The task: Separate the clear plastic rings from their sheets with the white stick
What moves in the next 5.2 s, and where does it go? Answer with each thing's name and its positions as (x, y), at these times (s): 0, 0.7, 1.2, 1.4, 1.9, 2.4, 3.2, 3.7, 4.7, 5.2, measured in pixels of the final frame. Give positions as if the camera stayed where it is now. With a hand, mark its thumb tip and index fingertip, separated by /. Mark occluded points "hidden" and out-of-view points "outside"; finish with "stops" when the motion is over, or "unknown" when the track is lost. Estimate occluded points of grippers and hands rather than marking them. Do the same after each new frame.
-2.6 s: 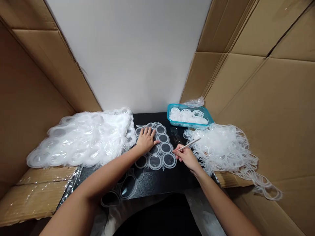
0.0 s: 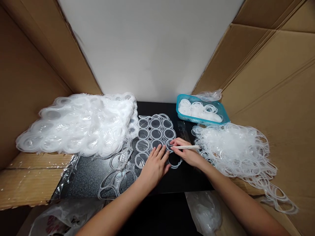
white stick: (186, 147) (173, 147) (172, 146) (171, 148) (171, 148) (166, 161) (176, 168) (179, 168) (156, 167) (157, 187)
left hand: (169, 164)/(170, 152) (154, 167)/(156, 155) (154, 168)/(156, 156) (154, 168)/(156, 156) (154, 168)/(156, 156) (154, 167)/(156, 155) (153, 181)/(157, 170) (153, 181)/(158, 171) (136, 184)/(141, 173) (134, 183)/(141, 173)
right hand: (171, 148)/(172, 152) (158, 148)/(159, 152) (157, 149)/(161, 153) (157, 150)/(160, 154) (157, 149)/(160, 154) (163, 148)/(159, 150) (160, 166)/(161, 171) (172, 155)/(167, 156) (141, 169)/(144, 174) (143, 175)/(138, 178)

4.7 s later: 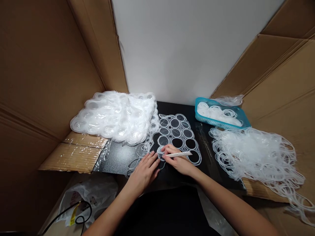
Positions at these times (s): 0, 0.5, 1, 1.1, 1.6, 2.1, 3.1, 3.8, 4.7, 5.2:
white stick: (178, 155) (177, 172) (179, 170) (179, 170) (213, 135) (176, 140) hidden (211, 142) (204, 157) (203, 132)
clear plastic ring sheet: (167, 143) (168, 143) (168, 143) (168, 143) (168, 143) (167, 142) (167, 141) (175, 149) stops
left hand: (157, 168)/(161, 160) (156, 167)/(162, 160) (154, 169)/(161, 163) (154, 169)/(161, 163) (156, 167)/(160, 164) (162, 157)/(163, 148) (182, 155)/(186, 142) (190, 160)/(191, 145) (186, 161)/(190, 147) (188, 149)/(187, 136)
right hand: (164, 154)/(166, 159) (164, 161)/(161, 163) (167, 159)/(162, 158) (167, 158)/(162, 158) (197, 129)/(195, 132) (164, 143)/(166, 146) unknown

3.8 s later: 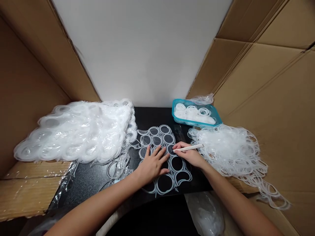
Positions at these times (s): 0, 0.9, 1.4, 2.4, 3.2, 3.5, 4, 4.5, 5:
white stick: (188, 148) (183, 165) (181, 138) (179, 151) (180, 133) (176, 144) (170, 139) (168, 135) (185, 131)
clear plastic ring sheet: (155, 161) (154, 161) (154, 163) (154, 163) (155, 168) (154, 168) (153, 169) stops
left hand: (170, 171)/(170, 154) (167, 172)/(170, 156) (169, 158)/(167, 143) (167, 161)/(167, 147) (169, 158)/(167, 143) (168, 158)/(167, 143) (158, 154)/(155, 142) stops
right hand: (174, 149)/(177, 153) (178, 149)/(174, 150) (170, 140)/(171, 142) (174, 139)/(171, 141) (169, 136)/(172, 139) (170, 135)/(169, 138) (162, 134)/(160, 137) (157, 138)/(158, 140) (176, 127)/(174, 130)

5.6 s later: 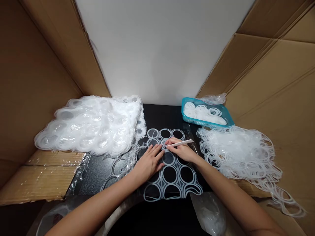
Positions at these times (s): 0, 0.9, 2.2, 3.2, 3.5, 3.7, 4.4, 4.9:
white stick: (180, 144) (201, 144) (166, 151) (166, 156) (165, 181) (187, 143) (182, 159) (192, 130)
left hand: (165, 163)/(165, 152) (164, 164)/(166, 152) (155, 166)/(157, 159) (151, 177)/(153, 166) (151, 176)/(153, 166) (150, 174)/(151, 165) (162, 178)/(165, 166) (164, 163)/(165, 154)
right hand: (168, 146)/(170, 149) (192, 137)/(188, 138) (154, 151)/(153, 153) (154, 161)/(157, 164) (156, 161)/(153, 163) (177, 138)/(172, 137) (167, 161)/(169, 165) (183, 128)/(181, 131)

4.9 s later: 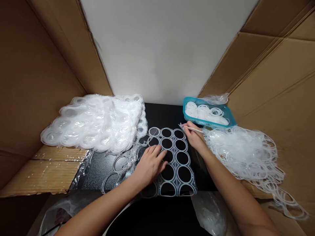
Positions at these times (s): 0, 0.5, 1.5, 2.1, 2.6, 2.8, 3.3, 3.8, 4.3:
white stick: (192, 129) (166, 128) (162, 135) (172, 126) (174, 122) (176, 123) (174, 126) (173, 129) (276, 148)
left hand: (165, 161)/(166, 153) (160, 149)/(159, 140) (160, 150)/(159, 140) (159, 144)/(161, 135) (160, 128)/(158, 132) (159, 128)/(158, 133) (159, 128)/(158, 132) (156, 129)/(156, 132) (155, 128)/(156, 125)
right hand: (184, 127)/(182, 130) (155, 133)/(156, 135) (153, 135)/(151, 138) (165, 121)/(167, 125) (161, 124)/(164, 128) (161, 126)/(164, 128) (160, 126)/(162, 130) (166, 122)/(162, 124) (247, 137)/(253, 140)

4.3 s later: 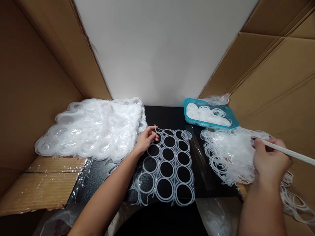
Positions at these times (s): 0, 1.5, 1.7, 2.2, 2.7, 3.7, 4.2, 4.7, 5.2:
white stick: (285, 151) hidden (222, 162) (205, 154) (200, 156) (207, 143) (201, 150) (205, 153) (202, 142)
clear plastic ring sheet: (160, 165) (156, 154) (158, 155) (159, 144) (159, 145) (162, 146) stops
left hand: (157, 133)/(158, 129) (149, 119)/(150, 116) (166, 156)/(167, 151) (178, 157)/(181, 147) (179, 171)/(181, 162) (183, 168)/(184, 157) (182, 165)/(183, 154) (181, 165)/(182, 155) (181, 158)/(181, 147)

